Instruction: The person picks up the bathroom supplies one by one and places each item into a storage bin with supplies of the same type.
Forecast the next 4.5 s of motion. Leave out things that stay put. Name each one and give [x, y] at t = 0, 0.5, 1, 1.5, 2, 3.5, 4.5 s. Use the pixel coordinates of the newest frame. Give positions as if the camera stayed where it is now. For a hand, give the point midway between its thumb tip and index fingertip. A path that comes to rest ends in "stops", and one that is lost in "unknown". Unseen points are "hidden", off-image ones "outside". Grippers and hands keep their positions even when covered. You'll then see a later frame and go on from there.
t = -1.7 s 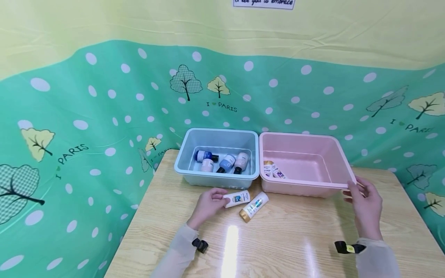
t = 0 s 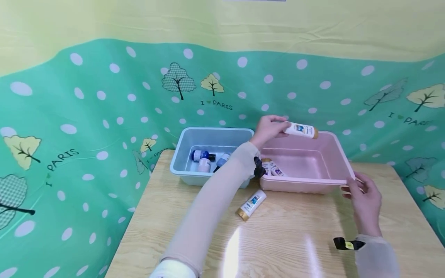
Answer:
white shampoo bottle with gold cap: [301, 130] [291, 144] [304, 161] stops
white shampoo bottle with gold cap: [252, 205] [252, 205] [252, 205] [252, 205] [252, 205] [254, 207] [263, 210]
left hand: [287, 122] [284, 135] [281, 140] [252, 177] [244, 205] [244, 211] [247, 207]

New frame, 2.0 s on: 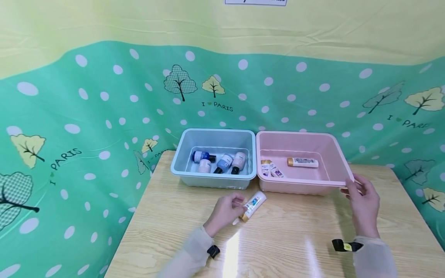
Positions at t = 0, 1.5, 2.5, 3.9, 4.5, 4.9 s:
white shampoo bottle with gold cap: [252, 206] [253, 207] [262, 210] [311, 130] [296, 142] [289, 162]
left hand: [243, 205] [244, 212] [247, 207] [291, 125] [286, 136] [290, 136]

